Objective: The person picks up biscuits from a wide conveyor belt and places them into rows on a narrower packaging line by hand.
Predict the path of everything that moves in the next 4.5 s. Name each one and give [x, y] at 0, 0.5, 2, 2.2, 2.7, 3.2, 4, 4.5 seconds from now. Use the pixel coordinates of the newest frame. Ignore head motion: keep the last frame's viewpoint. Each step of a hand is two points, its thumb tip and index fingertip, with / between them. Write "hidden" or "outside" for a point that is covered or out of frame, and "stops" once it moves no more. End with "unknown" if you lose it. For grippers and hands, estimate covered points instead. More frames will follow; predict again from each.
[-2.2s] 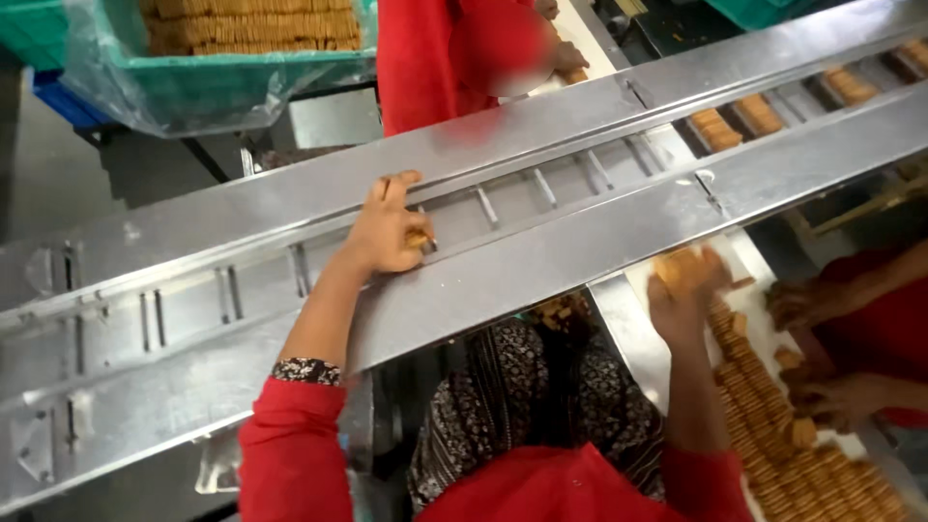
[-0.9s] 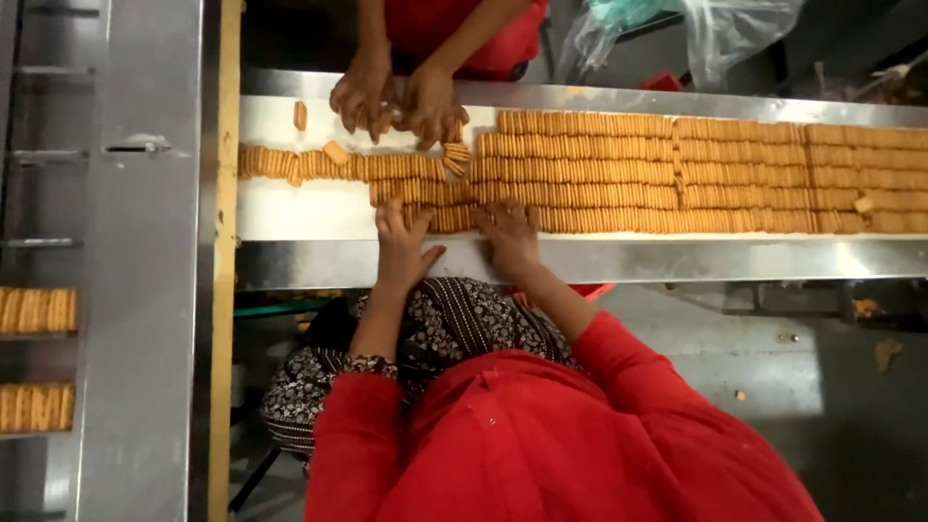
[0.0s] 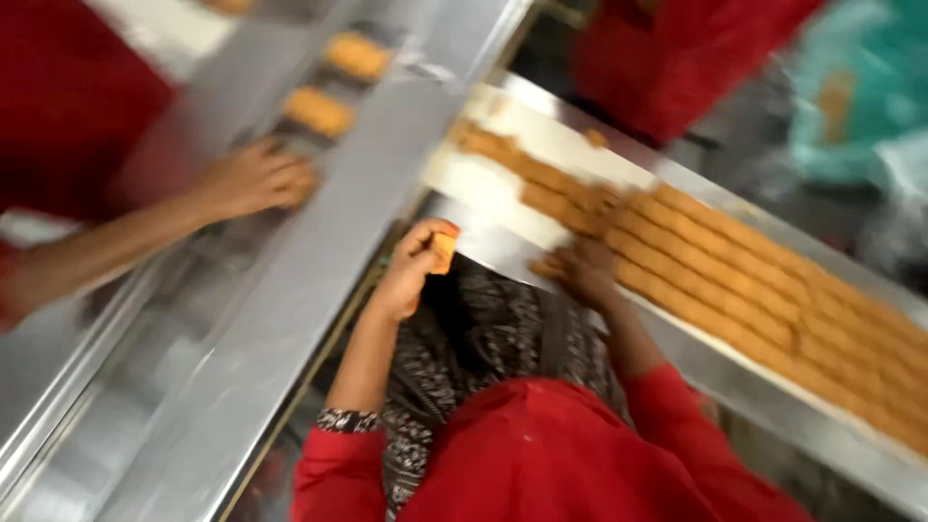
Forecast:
stack of golden biscuits: [442, 251] [64, 401] [437, 138] [437, 138] [437, 138] [437, 138] hidden hidden
stack of golden biscuits: [558, 264] [526, 245] [482, 75] [482, 75] [482, 75] [482, 75] hidden hidden
stack of golden biscuits: hidden hidden [529, 196] [521, 205] [515, 214] [476, 226] [225, 309] [188, 320]
stack of golden biscuits: hidden hidden [567, 208] [560, 208] [545, 216] [524, 206] [500, 194] [483, 208]
left hand: [443, 261]/[454, 238] [193, 347]/[175, 317] [543, 224]/[534, 182] [530, 229]/[522, 188] [526, 231]/[520, 200] [489, 238]/[483, 213] [234, 327]/[214, 302] [220, 331]/[179, 284]
right hand: [544, 271]/[548, 259] [547, 220]/[551, 191] [583, 215]/[579, 200] [574, 225]/[563, 216] [542, 220]/[558, 202] [521, 218]/[523, 196] [499, 199]/[517, 177] [479, 213]/[483, 195]

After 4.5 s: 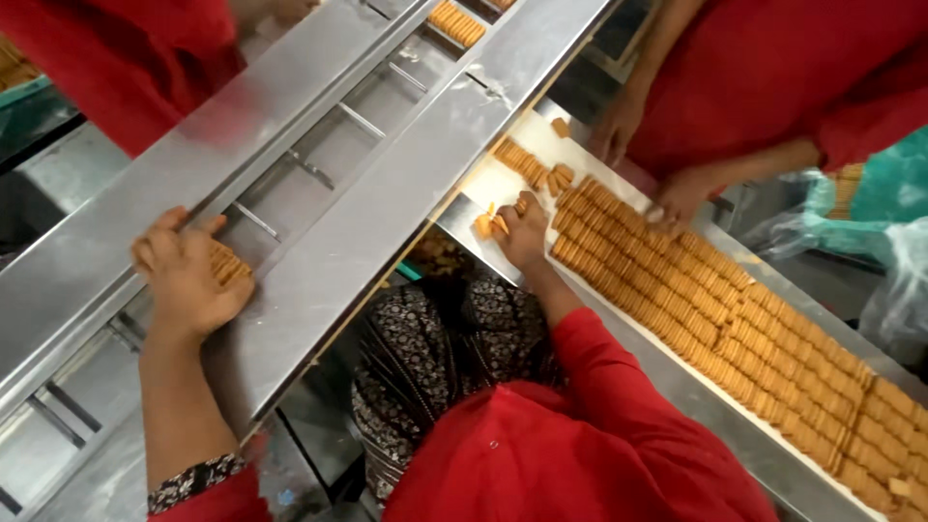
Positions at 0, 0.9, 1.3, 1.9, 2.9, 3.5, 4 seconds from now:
stack of golden biscuits: [225, 264] [318, 191] hidden hidden hidden hidden hidden
stack of golden biscuits: [500, 222] [452, 290] [294, 244] [315, 201] [315, 201] hidden hidden
stack of golden biscuits: hidden hidden hidden hidden [516, 247] [190, 308] [224, 248]
stack of golden biscuits: hidden hidden hidden hidden [558, 263] [303, 273] [285, 199]
left hand: [252, 278]/[229, 227] [467, 299]/[439, 260] [260, 310]/[185, 307] [395, 273]/[393, 267] [528, 266]/[531, 242] [210, 309]/[208, 289] [302, 324]/[291, 274]
right hand: [495, 227]/[502, 211] [462, 329]/[456, 270] [314, 278]/[280, 205] [486, 265]/[489, 234] [542, 264]/[553, 253] [328, 292]/[301, 229] [403, 241]/[391, 200]

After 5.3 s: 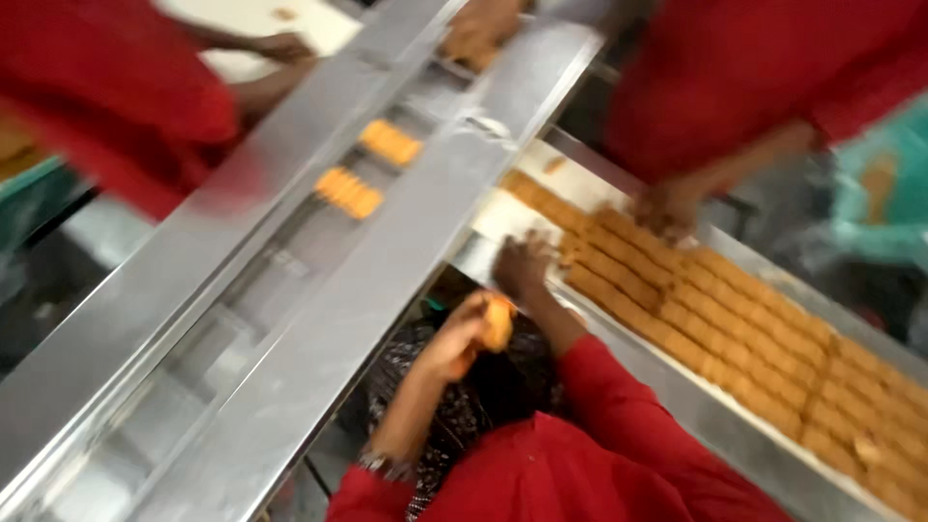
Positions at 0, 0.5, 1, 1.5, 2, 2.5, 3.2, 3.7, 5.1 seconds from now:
stack of golden biscuits: [496, 322] [221, 350] [247, 290] [247, 290] [247, 290] [247, 290] hidden hidden hidden
stack of golden biscuits: hidden [282, 278] [294, 231] [294, 231] [294, 231] [294, 231] hidden hidden hidden
stack of golden biscuits: hidden hidden hidden [561, 268] [565, 276] [555, 335] [264, 323] [226, 288] hidden
left hand: [488, 325]/[497, 301] [236, 361]/[232, 341] [404, 374]/[405, 360] [533, 265]/[555, 240] [547, 298]/[563, 256] [550, 336]/[556, 325] [277, 333]/[267, 310] [338, 297]/[315, 253] [507, 268]/[488, 240]
right hand: [501, 268]/[509, 247] [295, 314]/[238, 261] [491, 307]/[491, 280] [588, 312]/[595, 281] [563, 295]/[585, 265] [557, 293]/[573, 273] [530, 293]/[534, 274] [579, 309]/[587, 293] [499, 265]/[501, 236]

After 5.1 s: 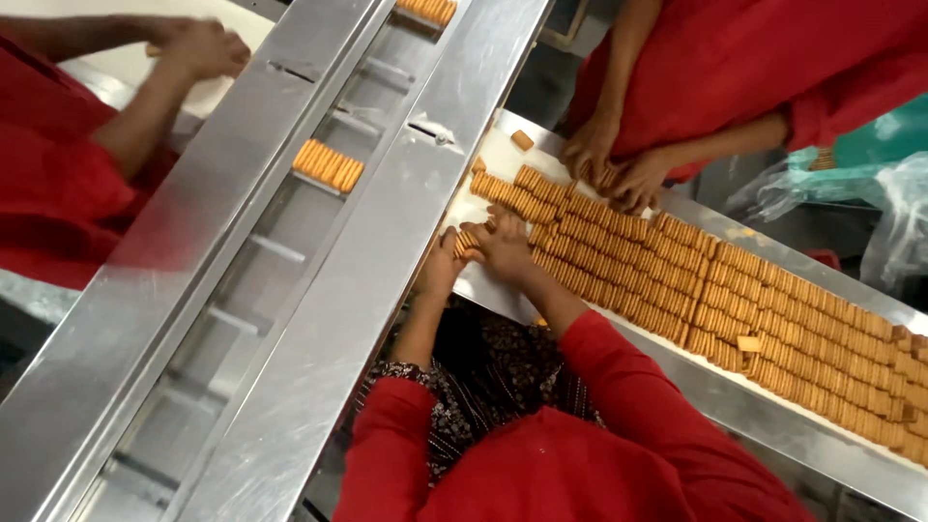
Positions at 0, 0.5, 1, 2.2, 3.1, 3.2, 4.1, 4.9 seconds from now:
stack of golden biscuits: [464, 244] [385, 466] [217, 395] [244, 298] hidden hidden hidden hidden
stack of golden biscuits: hidden [476, 229] [329, 298] [286, 229] hidden hidden hidden hidden
stack of golden biscuits: hidden hidden hidden [520, 245] [412, 433] [297, 439] [186, 371] [186, 371]
stack of golden biscuits: hidden hidden hidden [569, 264] [485, 243] [412, 261] [274, 241] [274, 241]
left hand: [477, 257]/[453, 231] [367, 491]/[383, 456] [222, 427]/[203, 384] [513, 271]/[514, 235] [411, 432]/[418, 404] [311, 455]/[311, 424] [342, 394]/[324, 361] [559, 280]/[559, 243]
right hand: [468, 255]/[465, 225] [469, 250]/[474, 220] [332, 340]/[287, 287] [556, 305]/[565, 258] [479, 259]/[489, 216] [418, 284]/[417, 228] [485, 284]/[479, 258] [595, 287]/[601, 266]

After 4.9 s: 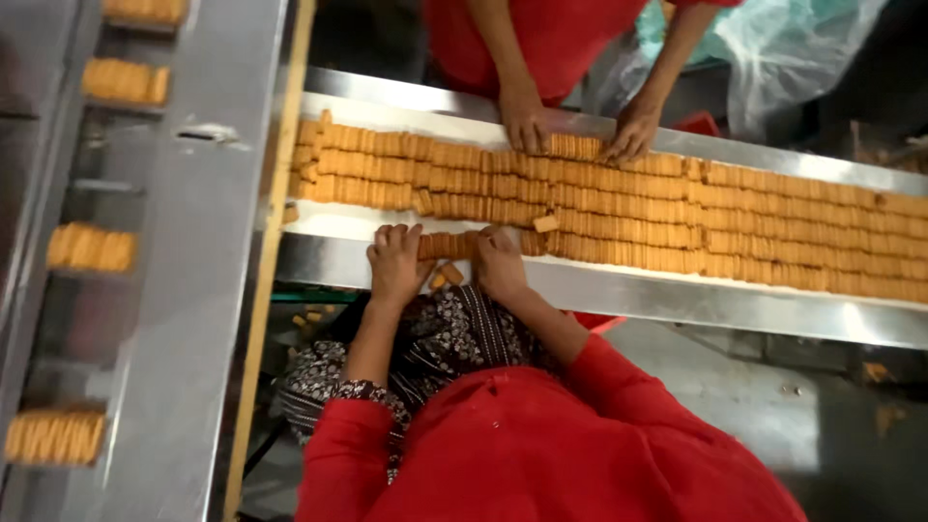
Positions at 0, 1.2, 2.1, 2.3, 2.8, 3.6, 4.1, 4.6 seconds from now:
stack of golden biscuits: [426, 246] outside [70, 504] stops
stack of golden biscuits: [473, 244] [105, 460] [83, 405] stops
stack of golden biscuits: hidden hidden hidden [488, 250] [479, 239] [463, 249] [457, 250] [434, 245]
stack of golden biscuits: hidden hidden hidden [535, 249] [528, 241] [494, 254] [486, 256] [484, 255]
left hand: [438, 263]/[423, 228] outside [360, 396]/[356, 381] [449, 275]/[447, 255] [464, 267]/[450, 225] [454, 262]/[462, 250] [456, 260]/[460, 237] [458, 270]/[456, 234]
right hand: [474, 256]/[471, 233] [162, 450]/[68, 423] [480, 302]/[473, 281] [527, 284]/[528, 263] [531, 256]/[524, 238] [481, 272]/[492, 235] [477, 271]/[484, 236] [473, 270]/[477, 237]

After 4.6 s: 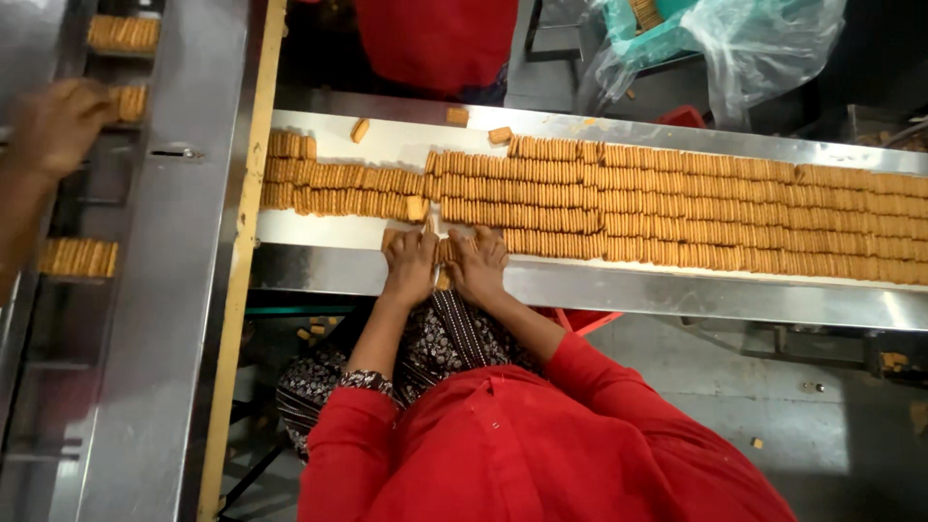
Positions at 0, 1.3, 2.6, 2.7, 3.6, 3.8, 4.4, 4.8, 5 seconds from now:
stack of golden biscuits: [413, 244] outside outside hidden hidden hidden hidden hidden hidden
stack of golden biscuits: [455, 249] outside outside outside hidden hidden hidden hidden hidden
stack of golden biscuits: hidden hidden [403, 264] [430, 250] [346, 343] [142, 518] outside outside outside
stack of golden biscuits: hidden hidden [465, 260] [481, 253] [380, 294] [352, 306] [7, 506] stops
left hand: [437, 266]/[433, 232] outside [390, 293]/[385, 253] [435, 287]/[428, 238] [363, 352]/[358, 324] [187, 503]/[168, 475] outside [348, 294]/[352, 271] [349, 246]/[346, 236]
right hand: [451, 266]/[453, 233] [91, 483]/outside [477, 292]/[469, 266] [489, 276]/[480, 247] [437, 279]/[448, 250] [342, 320]/[334, 273] [138, 484]/[45, 466] [420, 292]/[407, 266] [431, 287]/[411, 259]

